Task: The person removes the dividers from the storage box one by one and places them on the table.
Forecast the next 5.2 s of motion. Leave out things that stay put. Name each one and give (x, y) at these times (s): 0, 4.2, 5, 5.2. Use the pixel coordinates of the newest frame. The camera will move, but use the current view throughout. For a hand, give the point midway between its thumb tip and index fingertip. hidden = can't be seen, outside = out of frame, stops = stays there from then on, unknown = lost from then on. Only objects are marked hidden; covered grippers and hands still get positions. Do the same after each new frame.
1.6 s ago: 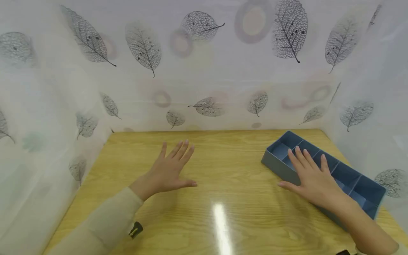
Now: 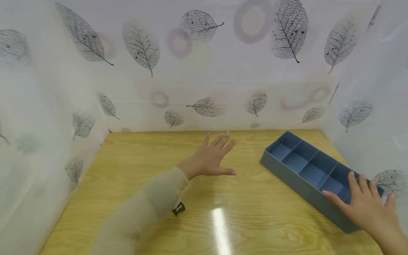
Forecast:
blue plastic storage box: (321, 178) (273, 174) (252, 173) (249, 174)
left hand: (236, 155) (224, 176) (206, 183) (203, 185)

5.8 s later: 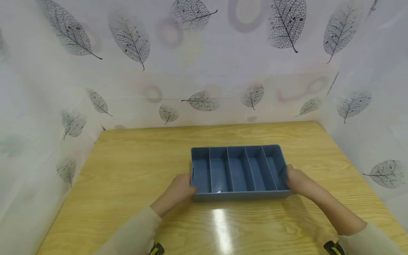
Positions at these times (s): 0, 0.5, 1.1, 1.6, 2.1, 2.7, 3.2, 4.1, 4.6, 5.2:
flat blue plastic divider: (210, 171) (210, 171) (210, 171) (210, 171) (210, 171) (210, 171) (206, 165) (206, 160) (202, 144) (180, 139)
left hand: (191, 189) (191, 190) (196, 168) (199, 178) (207, 172) (215, 166) (214, 168) (211, 161) (203, 154) (178, 135)

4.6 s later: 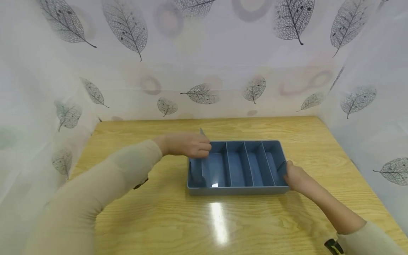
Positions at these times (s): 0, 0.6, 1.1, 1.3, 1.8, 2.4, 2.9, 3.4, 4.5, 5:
flat blue plastic divider: (207, 147) (183, 139) (156, 124) (149, 127) (151, 135) (148, 137) (150, 132) stops
left hand: (204, 151) (178, 131) (153, 125) (146, 129) (147, 138) (147, 140) (149, 138) (151, 140) (177, 146) (189, 150)

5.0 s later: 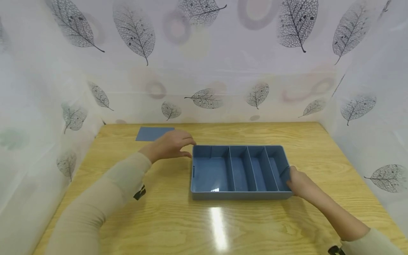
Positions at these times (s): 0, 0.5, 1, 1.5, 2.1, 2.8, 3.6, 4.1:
left hand: (193, 153) (205, 158) (218, 162) (227, 167) (229, 171) (231, 167) (233, 162) (232, 154)

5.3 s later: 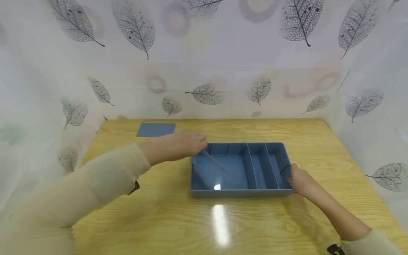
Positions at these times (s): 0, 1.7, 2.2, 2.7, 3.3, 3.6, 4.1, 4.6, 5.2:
flat blue plastic divider: (209, 156) (149, 141) (151, 145) stops
left hand: (197, 147) (143, 137) (142, 145) (142, 150) (145, 153) (146, 153) (146, 152) (159, 145) (180, 148)

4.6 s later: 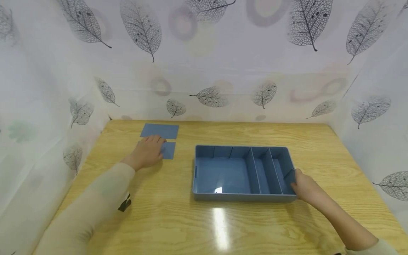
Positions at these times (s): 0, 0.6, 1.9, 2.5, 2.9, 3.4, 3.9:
left hand: (163, 146) (184, 150) (225, 165) (241, 168) (252, 162) (256, 170) (256, 174)

